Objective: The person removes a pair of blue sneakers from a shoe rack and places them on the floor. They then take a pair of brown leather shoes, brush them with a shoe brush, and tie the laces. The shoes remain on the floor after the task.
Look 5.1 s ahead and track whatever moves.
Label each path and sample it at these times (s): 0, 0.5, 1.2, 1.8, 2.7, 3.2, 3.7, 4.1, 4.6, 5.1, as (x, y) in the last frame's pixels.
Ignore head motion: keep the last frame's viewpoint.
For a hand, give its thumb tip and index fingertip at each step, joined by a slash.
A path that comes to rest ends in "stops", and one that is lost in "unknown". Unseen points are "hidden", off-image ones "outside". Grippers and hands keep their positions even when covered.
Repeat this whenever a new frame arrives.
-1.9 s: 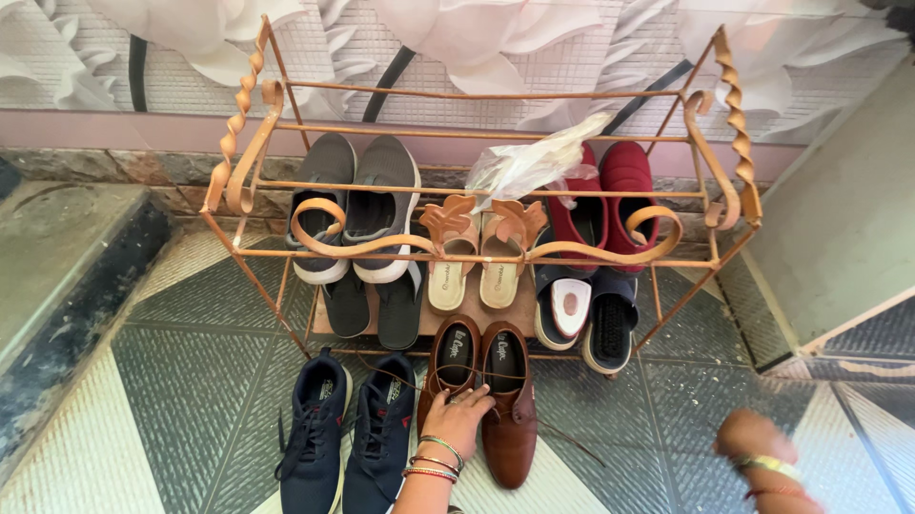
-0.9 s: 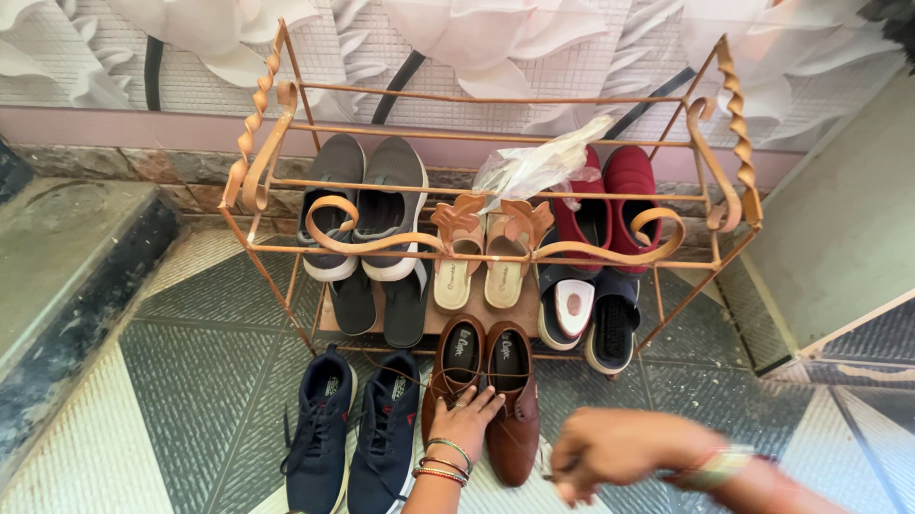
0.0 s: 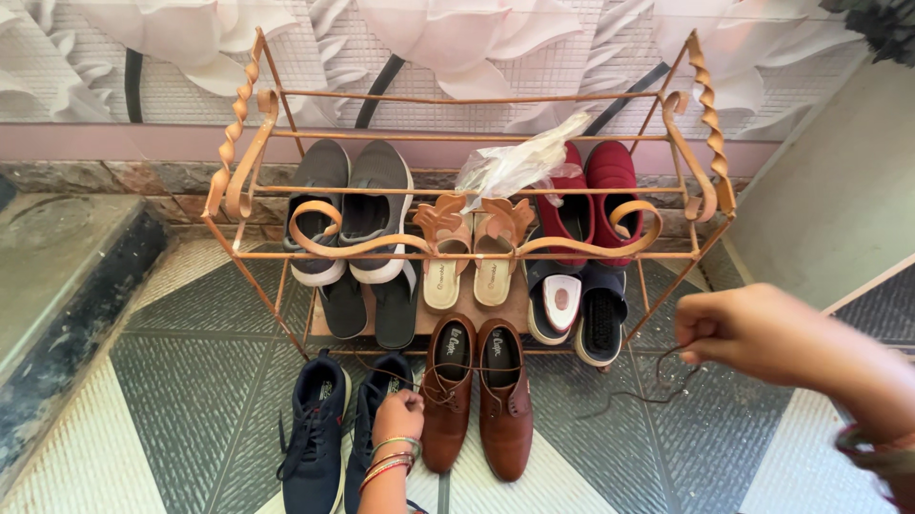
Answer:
brown shoelace: (658, 391) (573, 428) (555, 432) (539, 392) stops
brown shoelace: (429, 390) (439, 384) (438, 385) (436, 391) (435, 397) (430, 402) (427, 408) (417, 406) (416, 411) (427, 406)
left hand: (419, 405)/(419, 400) (457, 372)/(456, 371) (432, 355)/(432, 346) (443, 392)/(434, 404) (433, 393)/(430, 406) (427, 399)/(423, 407) (413, 413)/(403, 420) (396, 412)/(379, 409) (376, 410)/(368, 407) (419, 413)/(416, 406)
right hand: (689, 359)/(698, 344) (597, 381)/(590, 365) (525, 414)/(524, 417) (531, 438)/(524, 419) (450, 429)/(454, 381) (448, 434)/(454, 370) (450, 436)/(445, 377) (453, 441)/(441, 381) stops

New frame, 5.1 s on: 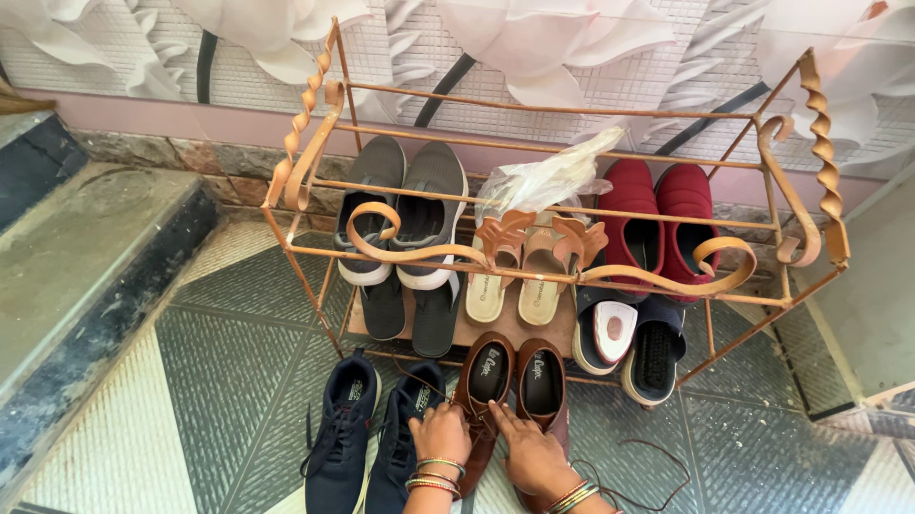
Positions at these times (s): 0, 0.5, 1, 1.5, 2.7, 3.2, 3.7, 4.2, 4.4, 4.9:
brown shoelace: (472, 421) (453, 419) (480, 417) (477, 414) (479, 420) (477, 419) (476, 419) (476, 430) stops
left hand: (464, 428)/(460, 420) (405, 424)/(391, 402) (476, 406)/(459, 399) (464, 409)/(473, 389) (471, 412)/(477, 393) (470, 412)/(477, 392) (470, 412)/(476, 393) (467, 412)/(475, 392) (466, 412)/(474, 392) (465, 410)/(458, 377)
right hand: (507, 463)/(494, 399) (507, 457)/(498, 396) (492, 430)/(493, 425) (482, 418)/(484, 432) (484, 424)/(486, 438) (479, 424)/(484, 440) (479, 427)/(493, 441) (465, 480)/(484, 484) (478, 432)/(493, 436) (482, 498)/(490, 493)

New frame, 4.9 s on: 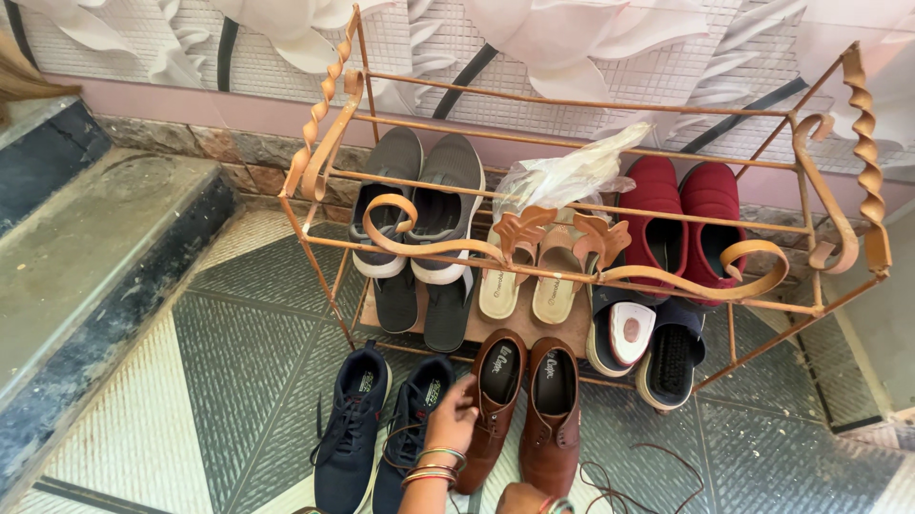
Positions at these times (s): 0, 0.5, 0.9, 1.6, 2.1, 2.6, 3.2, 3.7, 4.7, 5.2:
brown shoelace: (483, 430) (470, 423) (470, 420) (455, 415) (458, 427) (464, 426) (457, 423) (458, 425) (390, 432) (400, 433)
left hand: (475, 411)/(470, 377) (454, 411)/(454, 396) (433, 399)/(404, 365) (438, 409)/(426, 406) (482, 435)/(469, 433) (474, 441)/(466, 446) (466, 433)/(462, 438) (471, 437)/(460, 445) (250, 428)/(245, 428) (326, 420)/(283, 390)
right hand: (490, 502)/(499, 497) (495, 458)/(485, 428) (495, 461)/(491, 445) (558, 334)/(566, 303) (528, 422)/(513, 373) (505, 425)/(503, 406) (514, 416)/(503, 406) (516, 420)/(505, 405) (506, 418)/(511, 409) (502, 418)/(501, 401)

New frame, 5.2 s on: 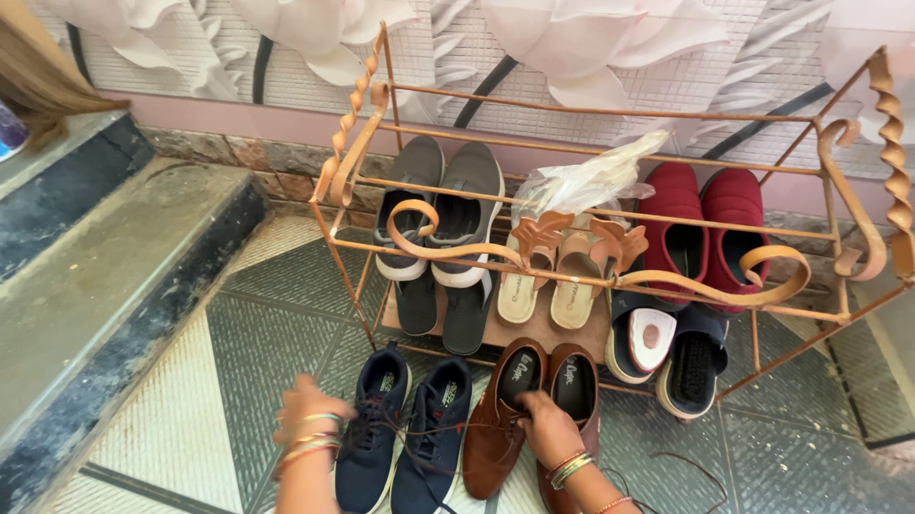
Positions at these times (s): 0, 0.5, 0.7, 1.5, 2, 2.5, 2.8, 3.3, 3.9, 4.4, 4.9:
brown leather shoe: (502, 417) (515, 406) (519, 405) (518, 405) (511, 416) stops
brown shoelace: (415, 428) (415, 428) (415, 428) (415, 428) (415, 428) (498, 430) (501, 436) outside stops
white and red shoe shine sponge: (650, 337) (650, 337) (650, 337) (650, 337) (650, 337) (650, 337) (650, 337) (650, 337) (650, 337) (663, 339) (625, 408)
left hand: (349, 418)/(309, 387) (496, 435)/(506, 422) (499, 434)/(508, 417) (501, 441)/(518, 433) (497, 441)/(488, 398) (474, 428)/(479, 427) (438, 423)/(437, 424) (558, 409)/(560, 396) (575, 432)/(578, 420) (609, 422)/(611, 410) (629, 388)/(623, 367)
right hand: (521, 422)/(521, 406) (520, 438)/(524, 436) (522, 444)/(526, 439) (531, 423)/(531, 442) (519, 445)/(527, 461) (524, 438)/(522, 446) (525, 447)/(531, 453) (604, 444)/(610, 453) (655, 389)/(690, 359) (649, 350)/(693, 343) (634, 417)/(639, 376)

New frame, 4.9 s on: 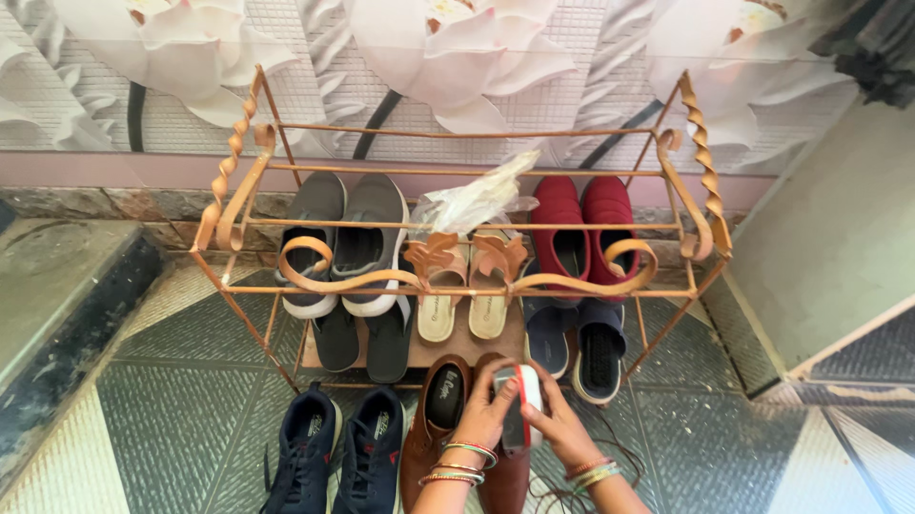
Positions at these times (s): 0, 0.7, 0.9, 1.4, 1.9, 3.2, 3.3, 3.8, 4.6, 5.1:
brown leather shoe: (503, 464) (503, 464) (499, 430) (551, 409) (578, 406) (526, 439) (538, 446) (570, 468) (574, 428) outside
white and red shoe shine sponge: (526, 400) (582, 443) (608, 484) (664, 411) (693, 352) (649, 346) (681, 352) (697, 338) (611, 390) (618, 394)
clear plastic sponge cover: (509, 405) (561, 454) outside outside stops
left hand: (517, 381)/(514, 362) (537, 433)/(513, 401) (503, 441)/(501, 427) (528, 386)/(523, 382) (581, 442)/(583, 413) (471, 441)/(480, 411) (533, 448)/(542, 414) (557, 424)/(571, 394) (512, 393)/(538, 353) (493, 412)/(538, 351)
right hand: (528, 406)/(532, 368) (565, 456)/(583, 415) (596, 509)/(617, 462) (662, 397)/(674, 375) (664, 389)/(709, 318) (623, 379)/(677, 324) (650, 376)/(703, 312) (665, 361)/(731, 309) (597, 427)/(663, 373) (499, 437)/(574, 384)

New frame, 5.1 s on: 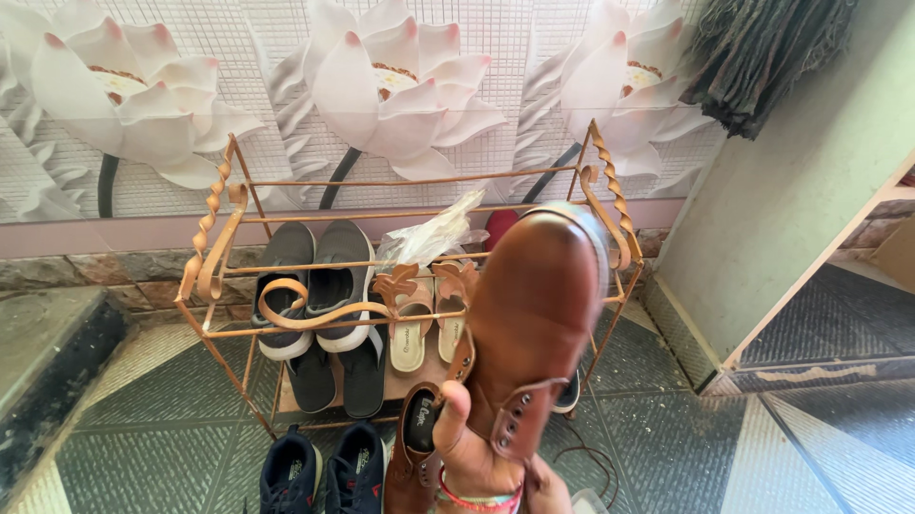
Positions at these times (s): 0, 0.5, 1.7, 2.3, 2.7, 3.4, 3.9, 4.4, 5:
brown leather shoe: (529, 336) (660, 423) (482, 376) (473, 430) stops
brown leather shoe: (413, 454) (413, 454) (413, 454) (419, 449) (412, 421) (541, 411) (529, 391) (519, 354) (552, 379)
white and red shoe shine sponge: (560, 378) (563, 375) (642, 331) (624, 335) (639, 326) (580, 339) (572, 343) (561, 378) (594, 424)
left hand: (459, 382)/(490, 337) (507, 367)/(598, 360) (493, 433)/(493, 428) (434, 443)/(425, 441) (368, 397)/(406, 386) (502, 375)/(547, 377) (452, 387)/(505, 362) (453, 378)/(473, 356) (496, 367)/(494, 365)
right hand: (466, 409)/(521, 363) (703, 319)/(642, 280) (675, 308)/(635, 306) (661, 312)/(615, 313) (676, 301)/(626, 299) (565, 362)/(585, 320) (555, 374)/(575, 332) (545, 410)/(580, 356) (575, 418)/(602, 379)

